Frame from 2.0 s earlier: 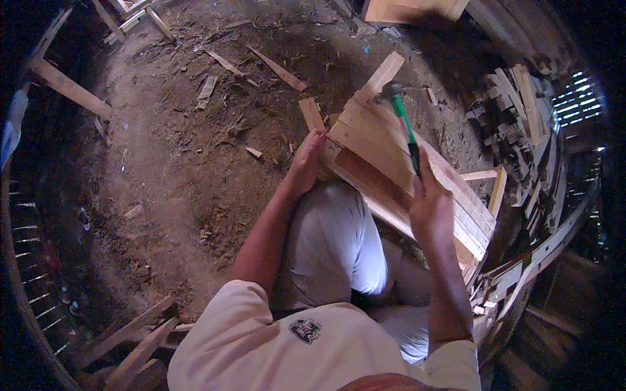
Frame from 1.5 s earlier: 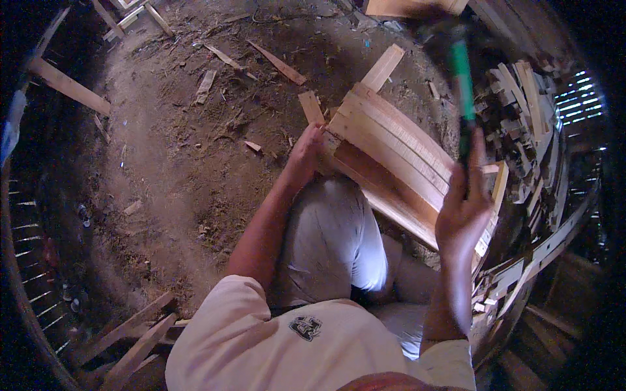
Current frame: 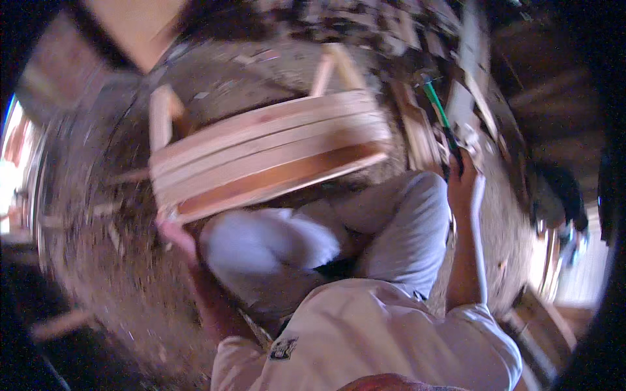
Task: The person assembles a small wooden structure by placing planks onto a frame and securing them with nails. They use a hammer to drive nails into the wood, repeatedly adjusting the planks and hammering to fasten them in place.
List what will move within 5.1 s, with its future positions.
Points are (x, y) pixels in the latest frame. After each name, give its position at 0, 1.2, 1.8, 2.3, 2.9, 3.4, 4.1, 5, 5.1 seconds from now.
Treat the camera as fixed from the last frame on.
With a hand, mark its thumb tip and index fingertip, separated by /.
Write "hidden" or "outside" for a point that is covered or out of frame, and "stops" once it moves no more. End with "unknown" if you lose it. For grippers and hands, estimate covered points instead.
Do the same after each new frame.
green-handled claw hammer: (441, 115) (463, 232) stops
slatted wooden frame structure: (274, 156) (262, 143) (267, 149) (276, 147) stops
long pale wooden slat: hidden hidden (424, 150) (387, 92) (287, 100) (260, 109) stops
left hand: (163, 217)/(164, 203) (134, 208)/(138, 197) (137, 218)/(142, 206) (137, 209)/(135, 202) (157, 132)/(159, 132) (160, 136)/(158, 143) (155, 144)/(147, 158) (152, 140)/(145, 159) (152, 140)/(145, 159)
right hand: (453, 160)/(457, 153) (413, 192)/(420, 186) (430, 189)/(428, 187) (460, 186)/(455, 181) (395, 101)/(392, 105) (371, 80)/(364, 81) (364, 88)/(363, 81) (366, 97)/(361, 88) (366, 98)/(359, 88)

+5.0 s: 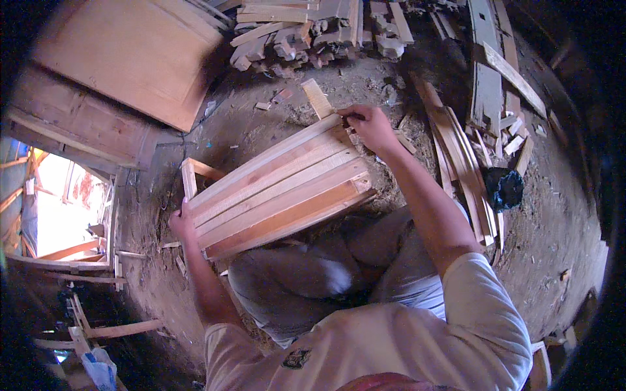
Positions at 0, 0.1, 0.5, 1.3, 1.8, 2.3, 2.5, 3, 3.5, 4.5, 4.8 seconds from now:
left hand: (188, 200)/(188, 214) (188, 199)/(188, 213) (192, 195)/(192, 210) (186, 199)/(183, 204) (309, 121)/(298, 131) (313, 126)/(298, 143) (313, 125)/(298, 142) (311, 127)/(294, 143) (302, 125)/(291, 136) (311, 127)/(298, 141) (311, 126)/(298, 140)
right hand: (349, 121)/(342, 114) (351, 122)/(341, 114) (371, 106)/(364, 93) (528, 212)/(527, 208) (521, 218)/(520, 213) (523, 230)/(521, 225) (519, 228)/(518, 225) (517, 226)/(516, 223) (522, 203)/(522, 199) (505, 188)/(504, 188) (507, 188)/(505, 189)

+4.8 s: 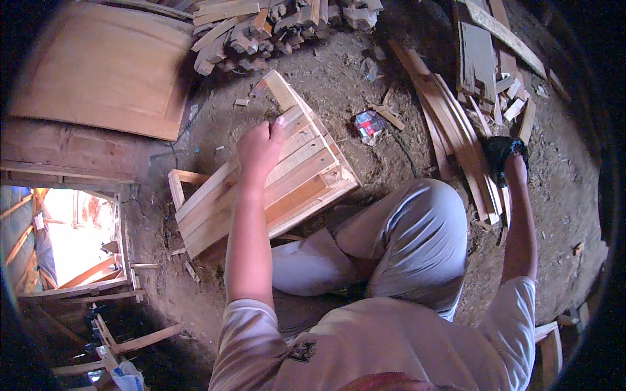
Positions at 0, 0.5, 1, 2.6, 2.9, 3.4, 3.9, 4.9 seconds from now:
green-handled claw hammer: hidden hidden hidden hidden hidden hidden (484, 129) (319, 99)
slatted wooden frame structure: (268, 179) (276, 182) (275, 180) (276, 180) (267, 180) (274, 177) (281, 176) (285, 179)
small metal nail: hidden (528, 151) (328, 75) hidden hidden hidden hidden (309, 98)
left hand: (281, 119)/(273, 135) (284, 117)/(277, 129) (287, 120)/(276, 104) (295, 105)/(291, 101) (287, 106)/(284, 102) (304, 106)/(298, 104) (307, 105)/(302, 104) (308, 103)/(304, 102)
right hand: (513, 156)/(510, 158) (529, 159)/(534, 146) (337, 78)/(331, 51) (476, 212)/(481, 206) (464, 256)/(470, 250) (470, 248)/(464, 245) (484, 190)/(483, 172) (375, 141)/(373, 117)

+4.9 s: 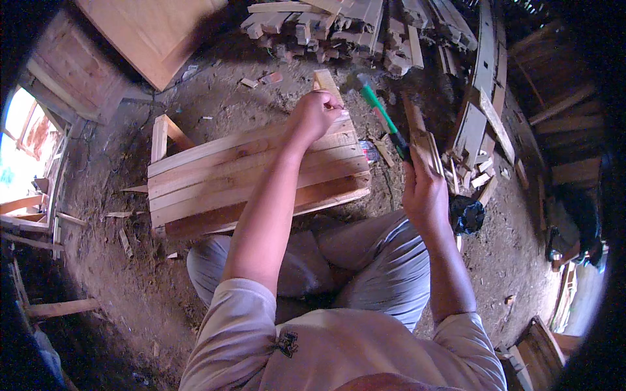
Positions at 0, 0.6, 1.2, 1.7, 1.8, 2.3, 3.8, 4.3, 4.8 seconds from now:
green-handled claw hammer: (383, 115) (392, 106) (395, 111) (381, 129) (390, 118) (383, 124) (402, 101) (386, 120) (413, 121)
left hand: (342, 113)/(336, 109) (343, 112)/(337, 107) (341, 113)/(333, 109) (340, 113)/(334, 111) (339, 112)/(334, 110) (340, 114)/(334, 111) (294, 112)/(279, 129) (292, 112)/(280, 129) (310, 87)/(305, 91)
right hand: (408, 166)/(411, 148) (410, 167)/(415, 145) (413, 165)/(419, 146) (407, 173)/(413, 150) (411, 169)/(419, 146) (408, 170)/(412, 149) (416, 166)/(420, 135) (418, 168)/(420, 137) (428, 176)/(434, 149)

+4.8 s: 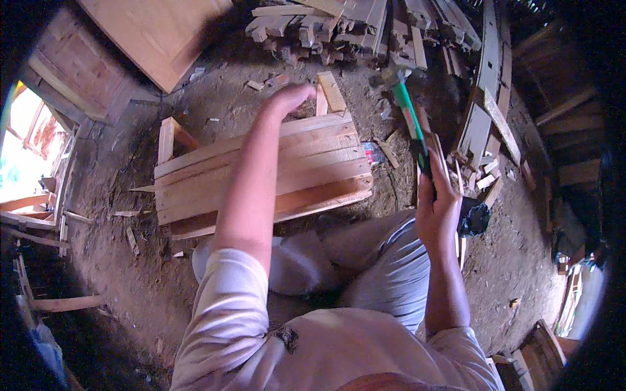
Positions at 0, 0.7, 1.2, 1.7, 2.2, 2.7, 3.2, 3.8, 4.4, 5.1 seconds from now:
green-handled claw hammer: (411, 119) (379, 119) (394, 109) (417, 99) (376, 123) (461, 95) (405, 107) (420, 102) (437, 98) (371, 112)
slatted wooden frame structure: (264, 173) (259, 182) (263, 184) (263, 185) (263, 185) (264, 184) (260, 187) (260, 188) (266, 182) (262, 183)
left hand: (311, 89)/(306, 93) (340, 77)/(314, 76) (338, 86)/(321, 84) (337, 82)/(316, 80) (338, 82)/(319, 81) (339, 81)/(321, 80) (338, 80)/(323, 77) (339, 83)/(319, 80) (342, 81)/(323, 81) (340, 78)/(336, 80)
right hand: (427, 175)/(433, 147) (409, 169)/(408, 139) (420, 165)/(414, 133) (429, 165)/(432, 128) (416, 168)/(413, 134) (436, 162)/(440, 131) (423, 165)/(424, 129) (422, 173)/(420, 137) (445, 167)/(450, 130) (424, 171)/(398, 133)

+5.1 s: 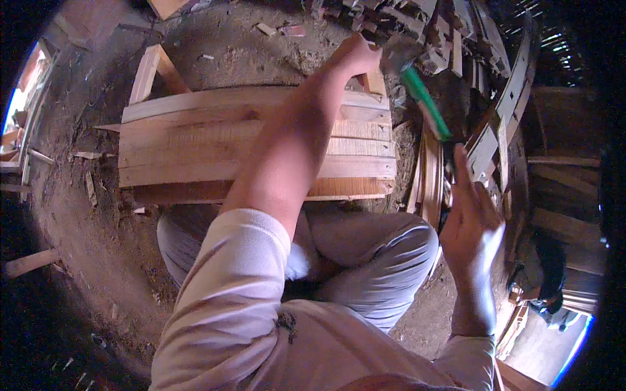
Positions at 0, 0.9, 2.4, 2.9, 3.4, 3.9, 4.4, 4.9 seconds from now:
green-handled claw hammer: (430, 112) (442, 113) (501, 129) (459, 120) (418, 131) (425, 136) (531, 152) (453, 118)
left hand: (380, 53)/(372, 53) (383, 54)/(372, 52) (388, 54)/(380, 50) (384, 54)/(373, 44) (383, 56)/(371, 45) (386, 54)/(378, 53) (393, 50)/(379, 53) (389, 56)/(379, 54)
right hand: (461, 196)/(457, 152) (466, 189)/(469, 148) (452, 206)/(471, 172) (453, 207)/(461, 171) (448, 198)/(456, 165) (438, 201)/(450, 171) (454, 205)/(480, 177) (454, 197)/(474, 167)

